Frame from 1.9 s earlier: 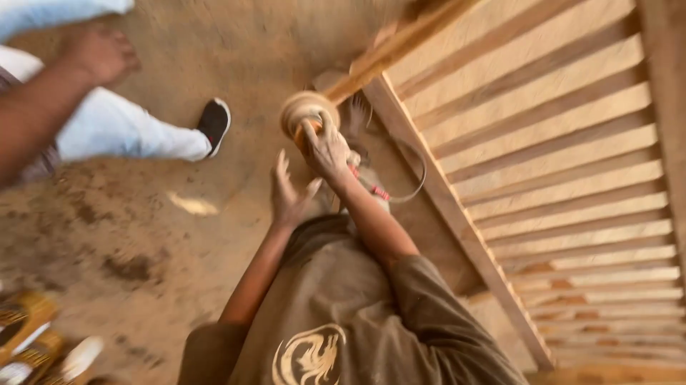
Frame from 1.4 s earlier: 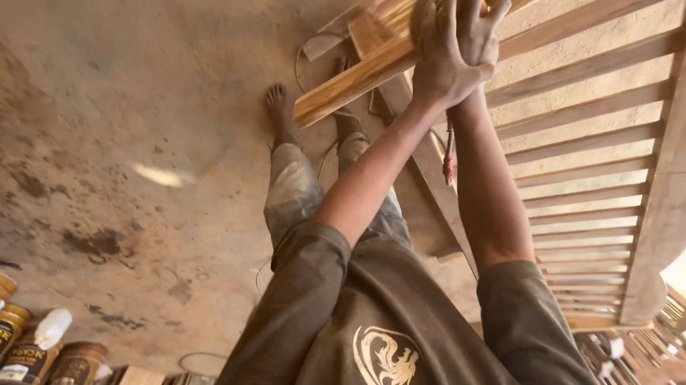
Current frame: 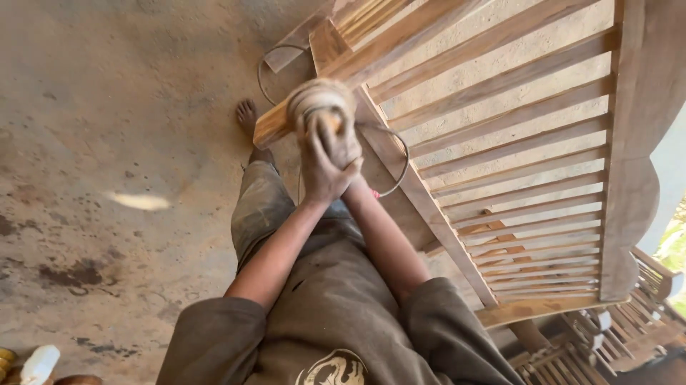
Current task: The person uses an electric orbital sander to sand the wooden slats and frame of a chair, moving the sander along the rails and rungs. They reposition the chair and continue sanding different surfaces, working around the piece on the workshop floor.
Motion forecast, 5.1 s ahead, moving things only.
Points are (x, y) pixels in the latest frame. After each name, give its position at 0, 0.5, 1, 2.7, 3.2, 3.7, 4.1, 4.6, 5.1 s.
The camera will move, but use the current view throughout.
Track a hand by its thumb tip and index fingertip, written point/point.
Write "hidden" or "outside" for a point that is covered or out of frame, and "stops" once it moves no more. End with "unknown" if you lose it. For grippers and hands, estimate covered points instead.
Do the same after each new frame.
orange orbital sander: (323, 111) outside hidden outside outside outside outside outside outside
air hose with red-taped connectors: (402, 171) (463, 149) (426, 104) (519, 93) (455, 92) (440, 91) (415, 115) (499, 142) (498, 151)
left hand: (363, 152)/(316, 111) (567, 54)/outside (669, 11)/outside outside outside outside (507, 7)/outside outside outside
right hand: (318, 124)/(326, 104) outside outside outside outside outside (422, 9)/outside outside outside

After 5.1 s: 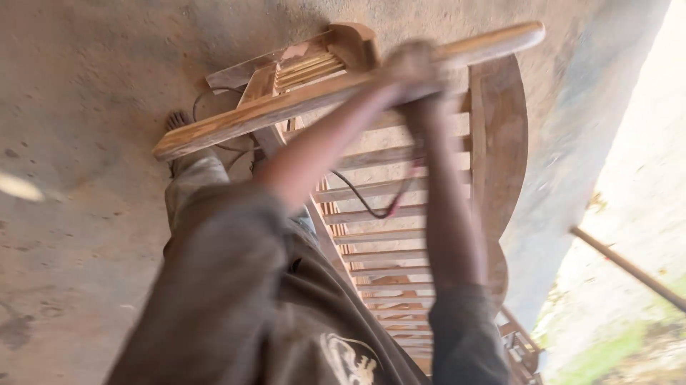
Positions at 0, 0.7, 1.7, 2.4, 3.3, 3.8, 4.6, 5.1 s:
orange orbital sander: (414, 64) (238, 134) (309, 97) (167, 135) (196, 141) (249, 128) (326, 110) (200, 136)
air hose with red-taped connectors: (381, 214) (306, 182) (333, 206) (273, 176) (280, 182) (310, 196) (352, 216) (289, 186)
left hand: (460, 89)/(441, 49) (262, 145)/(240, 121) (347, 108)/(312, 67) (200, 115)/(169, 111) (211, 160)/(171, 135) unknown
right hand: (411, 54)/(427, 36) (206, 138)/(206, 113) (309, 104)/(315, 80) (154, 155)/(143, 130) (213, 168)/(208, 145) unknown

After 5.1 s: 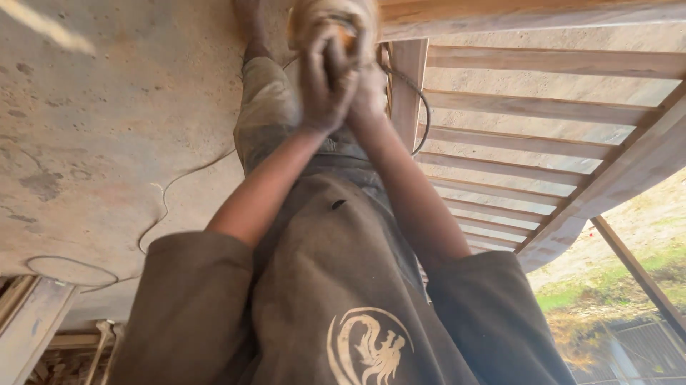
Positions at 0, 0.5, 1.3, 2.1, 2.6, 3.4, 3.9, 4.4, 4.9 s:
orange orbital sander: (334, 24) (577, 56) (505, 62) (357, 46) (474, 159) (495, 107) (499, 117) (431, 122) (658, 270)
air hose with red-taped connectors: (427, 118) (431, 88) (401, 104) (383, 113) (372, 118) (396, 131) (196, 5) (315, 90) (420, 150)
left hand: (352, 70)/(331, 27) (581, 94)/(602, 26) (514, 94)/(554, 67) (397, 88)/(381, 29) (374, 118)/(399, 56) (364, 96)/(362, 93) (275, 42)/(305, 71) (226, 40)/(318, 58) (259, 29)/(263, 4)
right hand: (342, 61)/(341, 26) (542, 50)/(575, 32) (474, 44)/(505, 33) (362, 52)/(392, 29) (453, 165)/(505, 182) (485, 124)/(522, 115) (474, 125)/(462, 81) (431, 80)/(400, 47) (640, 236)/(656, 227)

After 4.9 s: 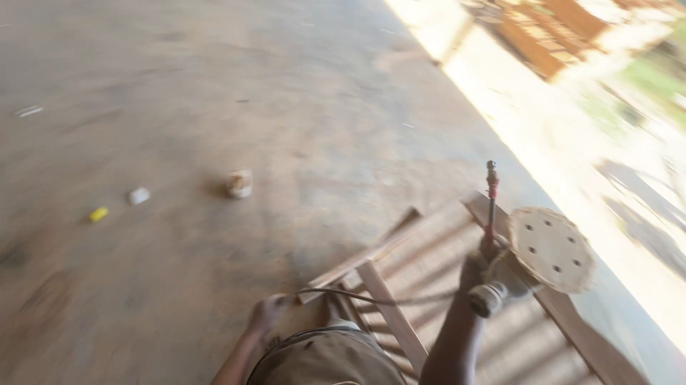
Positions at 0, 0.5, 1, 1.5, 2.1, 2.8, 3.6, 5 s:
orange orbital sander: (536, 260) outside (427, 280) (413, 247) (445, 239) (449, 276) (429, 268) (420, 329)
air hose with red-taped connectors: (397, 302) (346, 313) (350, 291) (357, 272) (305, 296) (297, 309) (296, 335) (241, 318)
left hand: (292, 298)/(291, 293) (285, 240)/(274, 239) (341, 239)/(342, 240) (353, 232)/(354, 223) (388, 291)/(388, 271) (389, 318)/(389, 298) (381, 313)/(381, 297) (360, 320)/(359, 302)
right hand: (509, 256)/(503, 247) (459, 375)/(463, 373) (442, 298)/(423, 278) (431, 255)/(416, 239) (441, 265)/(469, 246) (439, 301)/(478, 283) (421, 291)/(456, 274) (413, 312)/(400, 315)

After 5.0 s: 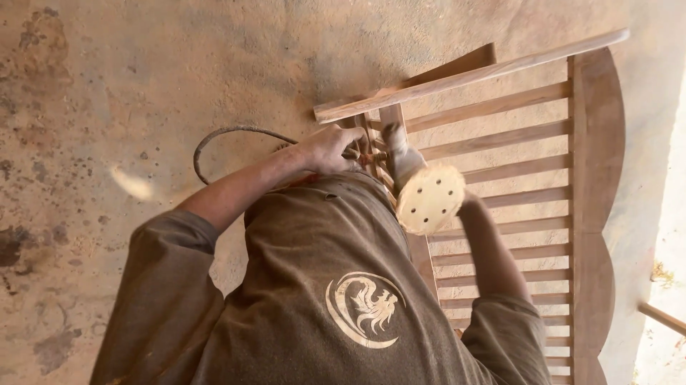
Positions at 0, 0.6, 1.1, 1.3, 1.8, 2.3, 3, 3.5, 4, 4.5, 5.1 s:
orange orbital sander: (423, 190) (370, 116) (370, 124) (381, 114) (397, 61) (569, 36) (575, 157) (534, 162) (463, 172) (420, 221) (376, 169)
air hose with red-taped connectors: (220, 134) (341, 147) (348, 167) (352, 160) (290, 125) (373, 155) (416, 189) (407, 185) (215, 167) (122, 25) (161, 146)
left hand: (358, 168)/(364, 146) (360, 99)/(358, 94) (358, 85)/(349, 89) (359, 89)/(354, 100) (273, 72)/(271, 38) (371, 129)/(370, 87) (416, 200)/(435, 193) (393, 194)/(399, 178) (361, 163)/(363, 151) (357, 147)/(347, 147) (332, 180)/(324, 171)
right hand: (423, 172)/(408, 169) (381, 131)/(389, 124) (395, 110)/(389, 103) (417, 115)/(405, 117) (429, 64)/(405, 46) (575, 79)/(561, 37) (558, 198)/(618, 183) (509, 215)/(594, 198) (464, 188)/(521, 164) (426, 201)/(401, 188) (390, 187)/(390, 161)

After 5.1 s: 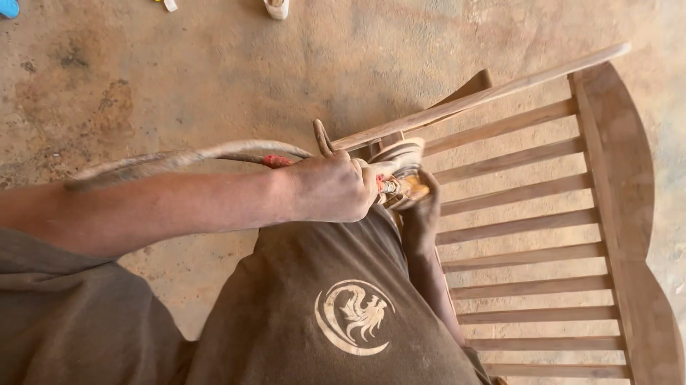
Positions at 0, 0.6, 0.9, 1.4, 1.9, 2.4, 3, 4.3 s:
orange orbital sander: (401, 176) (413, 172) (296, 64) (312, 104) (482, 136) (300, 70) (433, 162) (333, 159)
air hose with red-taped connectors: (214, 152) outside (291, 161) (245, 184) (290, 217) (251, 171) (286, 202) (226, 135)
left hand: (356, 181)/(348, 172) (411, 109)/(356, 82) outside outside (380, 41)/outside outside (372, 22)/(374, 17) (338, 198)/(326, 198)
right hand: (414, 192)/(414, 170) (360, 159)/(351, 130) (387, 162)/(404, 135) (291, 144)/(386, 119) (379, 164)/(354, 117) (326, 162)/(407, 113) (456, 138)/(391, 108) (350, 145)/(336, 155)

